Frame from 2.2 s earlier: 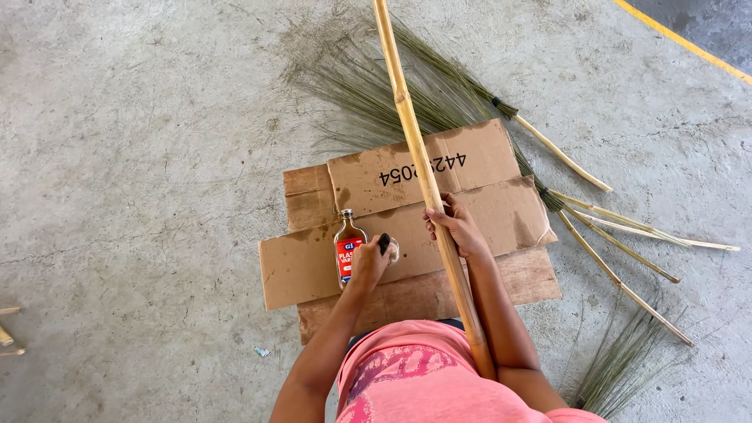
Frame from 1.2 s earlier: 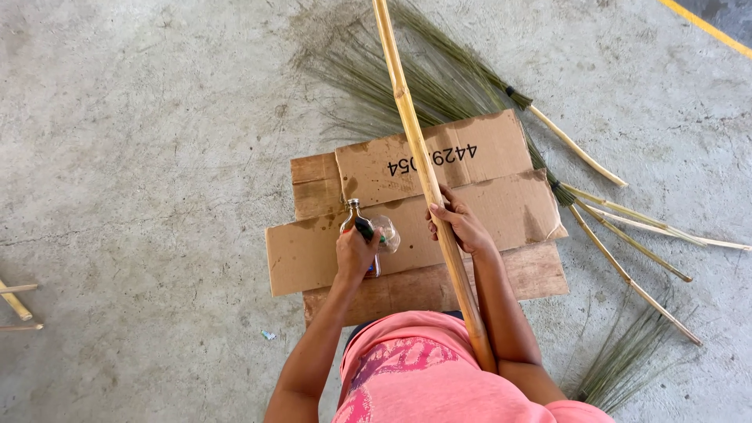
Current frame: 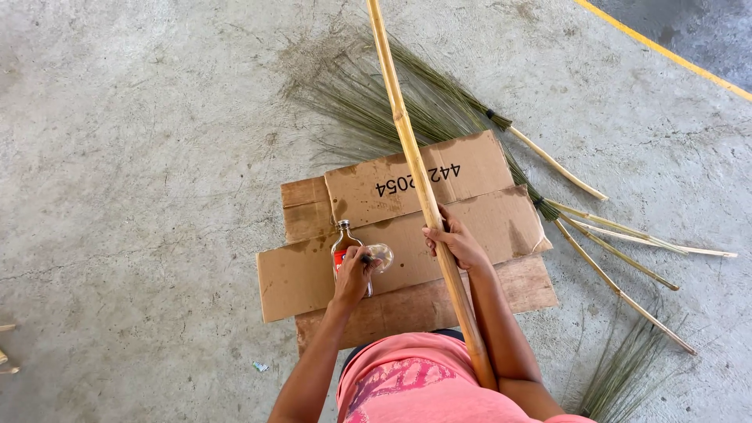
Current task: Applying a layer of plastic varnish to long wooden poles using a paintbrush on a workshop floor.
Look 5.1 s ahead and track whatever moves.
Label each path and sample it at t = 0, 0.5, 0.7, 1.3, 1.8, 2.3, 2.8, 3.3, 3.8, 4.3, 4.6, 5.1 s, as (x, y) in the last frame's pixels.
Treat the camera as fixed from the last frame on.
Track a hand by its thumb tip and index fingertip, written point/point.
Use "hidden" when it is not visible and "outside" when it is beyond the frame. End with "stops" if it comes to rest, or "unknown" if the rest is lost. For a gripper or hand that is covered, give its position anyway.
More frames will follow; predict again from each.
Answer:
long bamboo pole: (425, 194) (422, 194) (421, 193) (423, 198) (424, 203) (426, 205) (415, 202) (411, 202) (407, 200) stops
green and black paintbrush: (368, 258) (372, 263) (374, 263) (364, 256) (371, 242) (356, 236) (372, 170) (406, 170) (387, 148) (391, 159) (381, 164) (382, 180)
left hand: (379, 260)/(369, 254) (384, 264)/(373, 254) (385, 264)/(372, 259) (373, 252)/(363, 256) (380, 241)/(371, 243) (365, 233)/(356, 236) (383, 163)/(377, 173) (415, 168)/(403, 171) (396, 144)/(384, 150) (403, 155)/(392, 163) (393, 155)/(382, 160) (399, 182)/(389, 180)
right hand: (425, 230)/(434, 201) (423, 231)/(432, 200) (423, 232)/(433, 203) (422, 233)/(429, 205) (423, 234)/(427, 208) (424, 232)/(426, 209) (416, 233)/(418, 211) (411, 237)/(414, 216) (413, 237)/(417, 215) (425, 233)/(414, 218) (415, 235)/(413, 219) (415, 231)/(416, 212)

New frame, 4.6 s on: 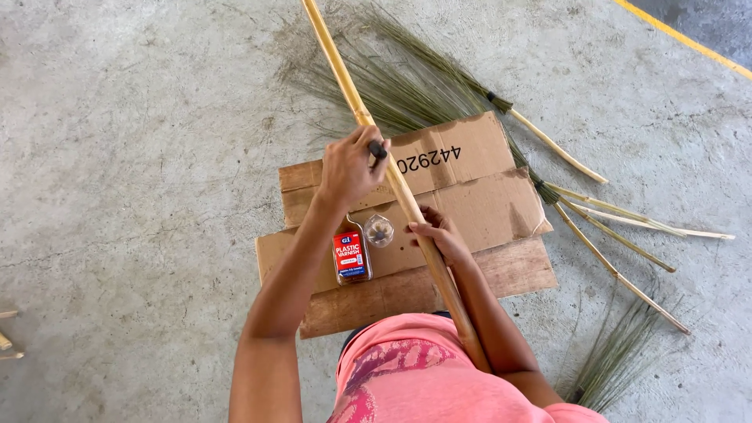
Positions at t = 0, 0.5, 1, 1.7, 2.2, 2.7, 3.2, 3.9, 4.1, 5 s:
green and black paintbrush: (378, 152) (379, 168) (366, 174) (376, 197) (378, 190) (383, 183) (391, 193) (384, 179) (382, 163) (385, 166)
left hand: (390, 143)/(379, 148) (396, 170)/(387, 169) (380, 182)/(377, 175) (381, 202)/(381, 199) (382, 195)/(381, 192) (387, 194)/(388, 186) (394, 197)/(397, 189) (398, 177)/(386, 175) (399, 162)/(385, 163) (393, 159)/(382, 158)
right hand: (413, 224)/(411, 208) (414, 220)/(415, 201) (407, 225)/(405, 209) (419, 214)/(407, 217) (428, 206)/(409, 208) (415, 220)/(410, 209) (413, 221)/(412, 213) (415, 219)/(406, 208) (410, 222)/(403, 209) (404, 229)/(406, 210)

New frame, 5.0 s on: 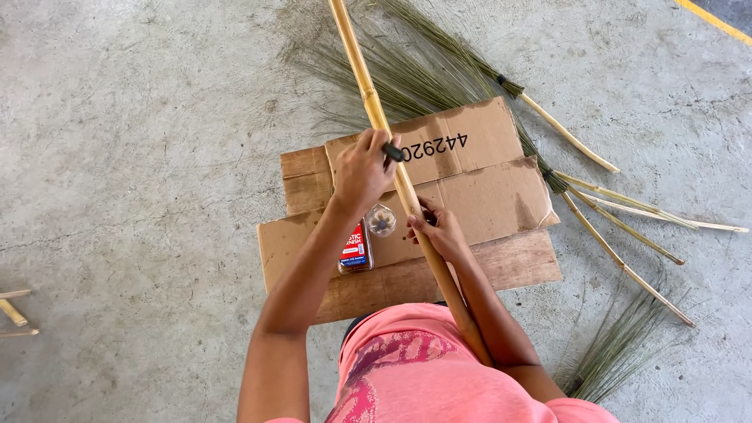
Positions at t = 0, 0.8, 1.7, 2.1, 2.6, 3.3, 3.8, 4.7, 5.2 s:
green and black paintbrush: (391, 153) (390, 157) (400, 157) (405, 173) (394, 168) (367, 180) (373, 183) (371, 186) (388, 183)
left hand: (400, 146)/(389, 145) (397, 156)/(387, 150) (402, 157)/(396, 147) (407, 175)/(402, 166) (409, 168)/(398, 165) (375, 184)/(378, 180) (378, 186)/(376, 179) (378, 187)/(375, 186) (394, 173)/(390, 168)
right hand: (410, 218)/(413, 198) (408, 219)/(406, 203) (404, 218)/(407, 205) (402, 228)/(413, 200) (433, 208)/(417, 199) (432, 206)/(419, 212) (429, 209)/(419, 198) (426, 207)/(415, 197) (407, 226)/(411, 200)

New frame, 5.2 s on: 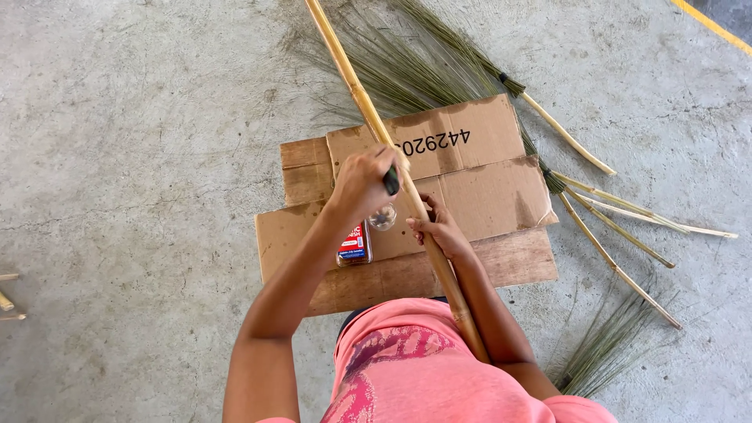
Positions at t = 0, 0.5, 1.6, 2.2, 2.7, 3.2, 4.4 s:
green and black paintbrush: (391, 176) (385, 176) (385, 183) (401, 206) (390, 201) (345, 155) (353, 138)
left hand: (398, 167)/(394, 162) (388, 167)/(388, 167) (393, 177)/(390, 178) (406, 197)/(403, 196) (396, 196)/(390, 199) (353, 147)/(349, 154) (370, 131)/(361, 140)
right hand: (408, 221)/(412, 195) (413, 220)/(423, 200) (426, 202)/(417, 189) (416, 213)/(419, 194) (408, 222)/(417, 198) (417, 208)/(412, 198) (405, 193)/(397, 184)

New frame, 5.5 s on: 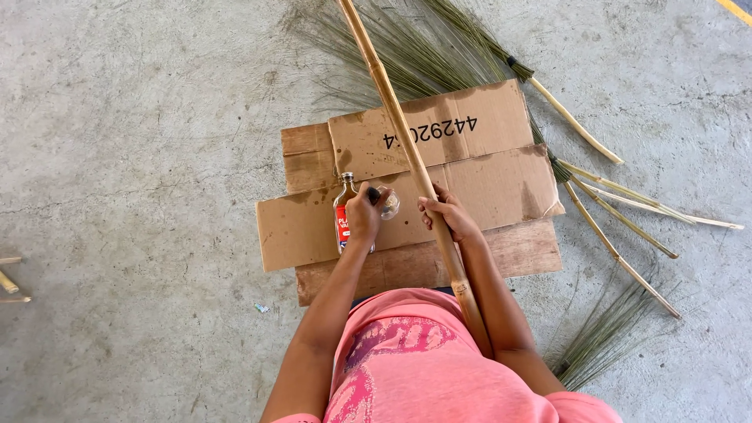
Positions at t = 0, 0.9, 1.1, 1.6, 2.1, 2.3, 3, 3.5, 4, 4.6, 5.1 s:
long bamboo pole: (421, 173) (409, 177) (416, 176) (411, 177) (402, 176) (400, 176) (393, 177) (389, 176) (392, 175) (404, 175) (396, 172)
green and black paintbrush: (377, 197) (377, 201) (378, 199) (387, 203) (382, 202) (383, 202) (377, 194) (378, 194) (365, 191) (348, 174) (391, 150)
left hand: (391, 189)/(375, 195) (386, 202)/(379, 197) (389, 199)/(378, 199) (394, 207)/(393, 202) (389, 203)/(386, 198) (388, 205)/(387, 199) (381, 197)/(380, 197) (381, 194)/(379, 193) (372, 190)/(369, 192) (352, 162)/(352, 171) (399, 146)/(387, 144)
right hand: (422, 198)/(420, 180) (422, 208)/(410, 201) (424, 204)/(411, 192) (423, 209)/(405, 199) (414, 210)/(398, 197) (412, 210)/(395, 198) (408, 212)/(394, 199) (405, 212)/(395, 208) (408, 211)/(396, 199) (410, 217)/(413, 192) (407, 227)/(409, 190)

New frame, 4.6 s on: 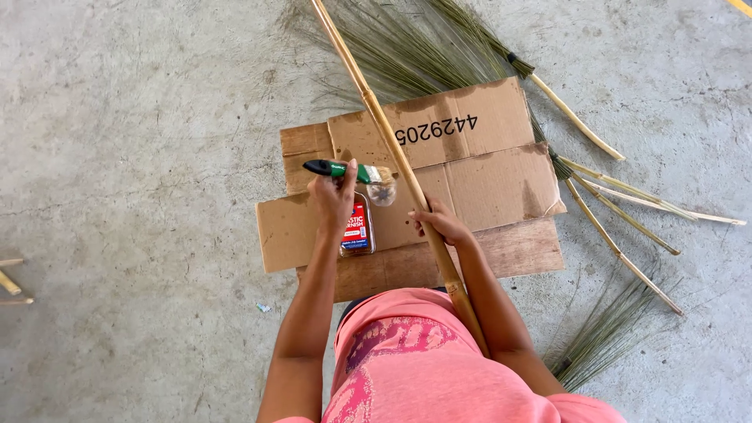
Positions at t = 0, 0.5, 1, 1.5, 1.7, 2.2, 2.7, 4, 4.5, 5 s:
long bamboo pole: (407, 173) (398, 170) (395, 171) (390, 171) (394, 167) (412, 163) stops
green and black paintbrush: (349, 172) (393, 148) (384, 146) (374, 152) (383, 158) (391, 164) (397, 150) (389, 146) (389, 153) (389, 147)
left hand: (354, 160)/(354, 168) (401, 144)/(389, 142) (398, 142)/(385, 140) (391, 146)/(378, 149) (395, 153)/(383, 159) (404, 159)/(394, 161) (412, 148)/(397, 151) (399, 148)/(388, 147) (403, 153)/(390, 153) (403, 138)/(389, 144)
right hand: (411, 215)/(415, 190) (409, 225)/(410, 188) (400, 219)/(413, 194) (408, 226)/(415, 213) (417, 206)/(411, 215) (428, 202)/(415, 203) (427, 200)/(413, 199) (441, 187)/(416, 189) (436, 193)/(417, 193) (434, 193)/(415, 198)

